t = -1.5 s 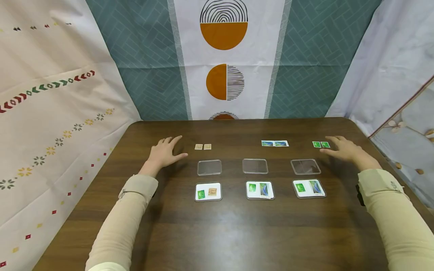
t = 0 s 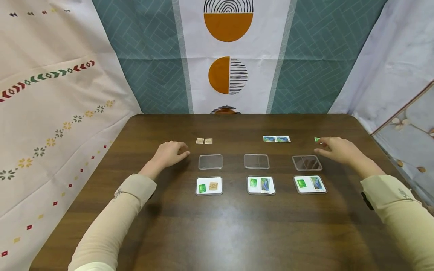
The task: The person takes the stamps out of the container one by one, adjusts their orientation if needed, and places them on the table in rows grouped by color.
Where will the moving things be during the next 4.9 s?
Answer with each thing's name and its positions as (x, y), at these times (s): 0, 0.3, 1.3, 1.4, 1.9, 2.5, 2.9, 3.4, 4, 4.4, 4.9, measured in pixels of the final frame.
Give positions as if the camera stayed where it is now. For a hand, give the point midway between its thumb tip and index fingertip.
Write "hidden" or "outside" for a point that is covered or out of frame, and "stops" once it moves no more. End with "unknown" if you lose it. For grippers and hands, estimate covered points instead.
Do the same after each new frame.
left hand: (186, 151) (187, 154) (193, 167) (193, 168) (196, 177) (197, 187) stops
right hand: (314, 148) (309, 149) (280, 160) (276, 162) (262, 169) (240, 179) (229, 181) (215, 180) (204, 182) (201, 187) (201, 189)

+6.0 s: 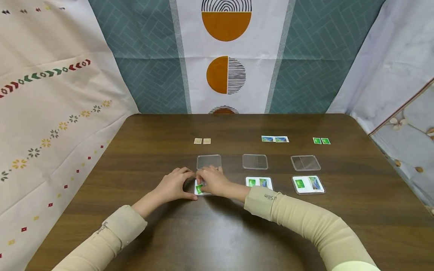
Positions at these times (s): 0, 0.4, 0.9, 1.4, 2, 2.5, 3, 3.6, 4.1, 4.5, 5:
green postage stamp: (200, 189) (200, 189) (201, 188) (205, 187) (218, 184) (233, 178) (242, 174) (256, 166) (273, 160) (282, 155) (296, 146)
right hand: (199, 189) (199, 186) (201, 185) (205, 183) (218, 180) (234, 174) (242, 171) (256, 164) (274, 157) (283, 152) (297, 143)

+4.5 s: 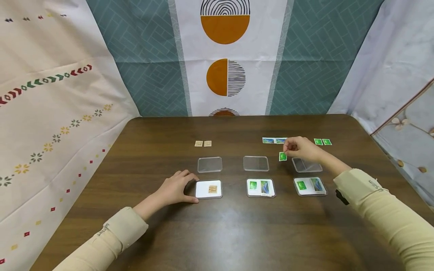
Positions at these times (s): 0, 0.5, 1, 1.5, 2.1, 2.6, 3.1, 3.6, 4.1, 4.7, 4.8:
green postage stamp: (283, 157) (296, 148) (304, 141) (307, 140) stops
right hand: (284, 153) (298, 144) (305, 138) (308, 137) (309, 138) (310, 138) (311, 137) stops

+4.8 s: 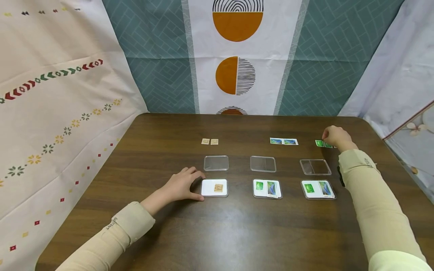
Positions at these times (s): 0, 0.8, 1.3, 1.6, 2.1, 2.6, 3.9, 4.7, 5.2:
right hand: (324, 140) (322, 142) (318, 143) (313, 144) (306, 144) (295, 145) (262, 164) (239, 178) (227, 181)

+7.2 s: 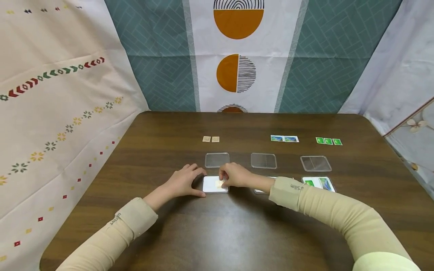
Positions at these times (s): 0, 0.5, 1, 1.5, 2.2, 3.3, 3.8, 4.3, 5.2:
tan postage stamp: (220, 184) (219, 184) (218, 184) (220, 183) (224, 169) (226, 147) (225, 141) stops
right hand: (221, 184) (221, 183) (220, 182) (222, 179) (225, 167) (228, 145) (226, 139) (227, 135) (226, 136)

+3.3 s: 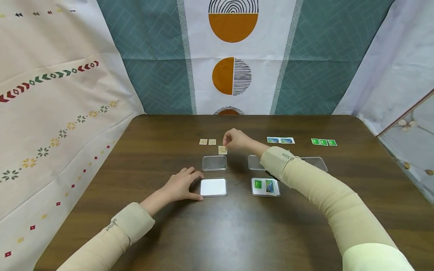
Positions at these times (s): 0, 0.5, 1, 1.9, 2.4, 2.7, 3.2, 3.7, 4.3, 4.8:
tan postage stamp: (222, 150) (222, 143) stops
right hand: (225, 147) (223, 142) (224, 137) (223, 138) (222, 138) (222, 138) (226, 138) (231, 135) (236, 139) (242, 142)

